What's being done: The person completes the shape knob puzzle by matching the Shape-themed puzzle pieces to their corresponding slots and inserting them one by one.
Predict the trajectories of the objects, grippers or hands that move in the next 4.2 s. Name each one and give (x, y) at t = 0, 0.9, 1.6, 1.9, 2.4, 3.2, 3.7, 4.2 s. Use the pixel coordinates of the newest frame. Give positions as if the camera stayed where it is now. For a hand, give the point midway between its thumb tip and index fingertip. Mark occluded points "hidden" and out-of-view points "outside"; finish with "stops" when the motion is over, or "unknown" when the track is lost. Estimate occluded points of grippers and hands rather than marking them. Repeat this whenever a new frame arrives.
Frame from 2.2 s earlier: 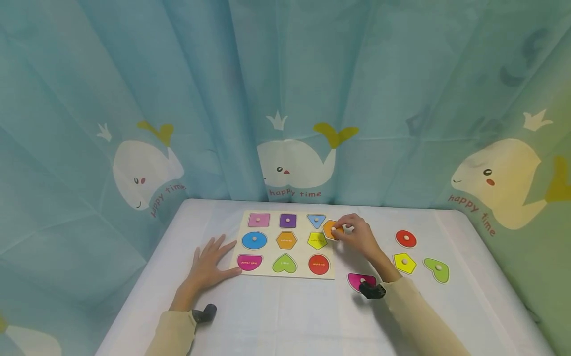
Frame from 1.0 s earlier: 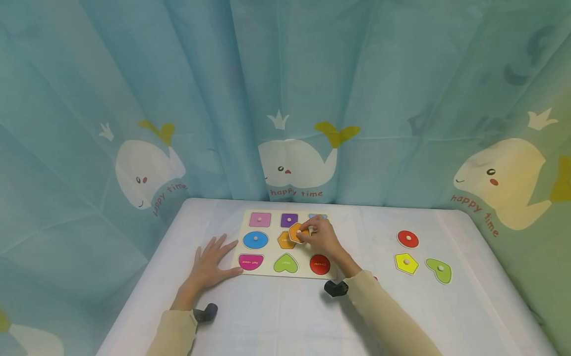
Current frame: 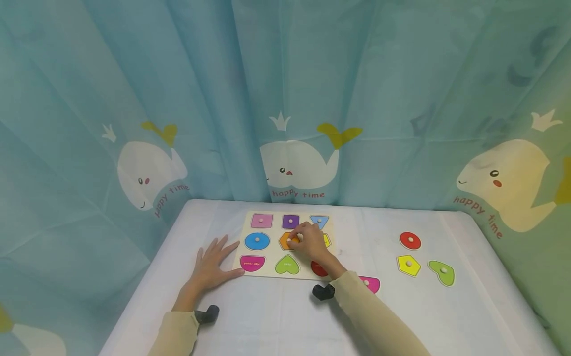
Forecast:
right hand: (288, 243) (288, 244) (301, 233) (318, 233) (355, 238) (404, 252) (407, 264) (410, 266)

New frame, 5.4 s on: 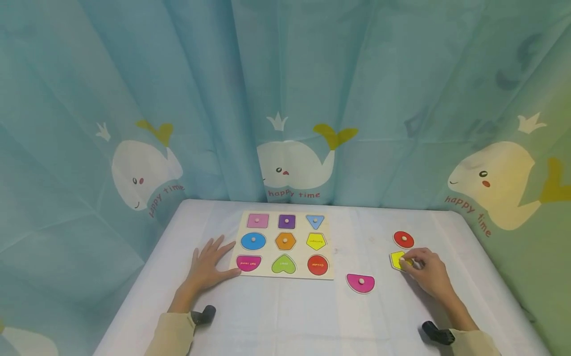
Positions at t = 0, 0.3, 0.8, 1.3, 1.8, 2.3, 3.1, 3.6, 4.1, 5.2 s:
yellow pentagon puzzle piece: (401, 261) (396, 255) (383, 246) (367, 240) (340, 234) (319, 238) stops
right hand: (403, 263) (399, 256) (384, 247) (369, 240) (340, 234) (321, 238) (316, 240) stops

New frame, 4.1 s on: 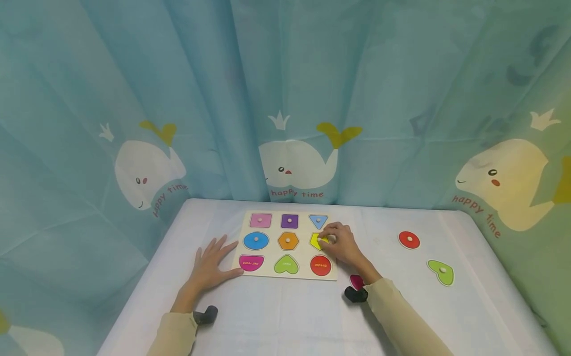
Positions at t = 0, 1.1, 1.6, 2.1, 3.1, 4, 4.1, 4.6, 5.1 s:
magenta semicircle puzzle piece: (357, 281) (357, 281) (357, 281) (357, 281) (363, 283) (364, 283) (363, 283) (349, 265) (313, 252)
right hand: (318, 241) (319, 242) (331, 245) (352, 264) (366, 285) (366, 285) (365, 284) (350, 266) (314, 253)

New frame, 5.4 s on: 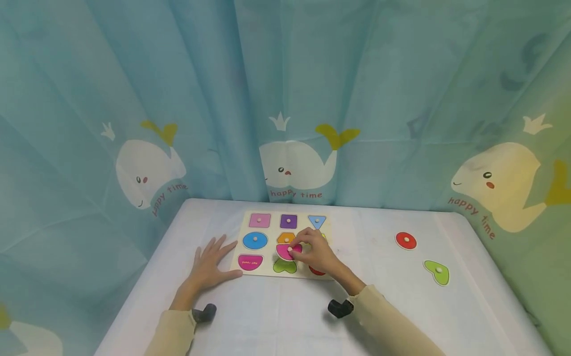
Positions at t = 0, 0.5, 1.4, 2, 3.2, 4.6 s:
magenta semicircle puzzle piece: (289, 252) (261, 256) (250, 261) stops
right hand: (289, 252) (260, 254) (248, 262) (250, 262) (278, 246) (416, 247)

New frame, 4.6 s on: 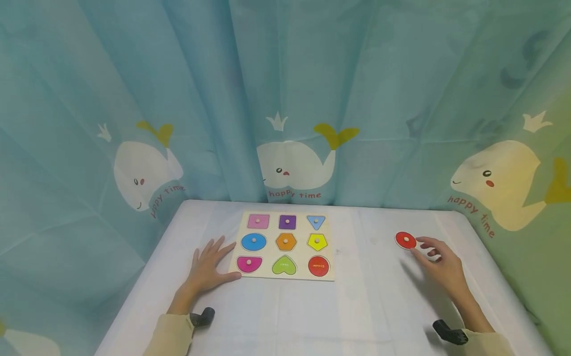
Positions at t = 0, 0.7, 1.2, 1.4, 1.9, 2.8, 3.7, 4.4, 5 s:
green heart puzzle piece: hidden (435, 269) (436, 270) (436, 270) (436, 270) (425, 258) (373, 240) (328, 240) (296, 254)
right hand: (416, 247) (439, 268) (442, 273) (443, 274) (443, 273) (430, 260) (375, 242) (329, 242) (297, 255)

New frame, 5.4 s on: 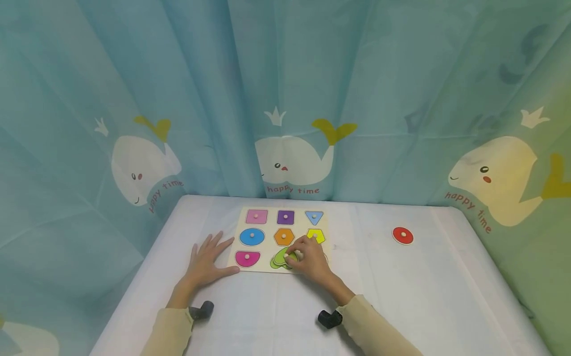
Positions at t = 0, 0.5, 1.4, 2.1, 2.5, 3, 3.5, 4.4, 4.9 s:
right hand: (287, 259) (282, 261) (282, 262) (321, 238) (367, 224) (404, 230) (406, 236) stops

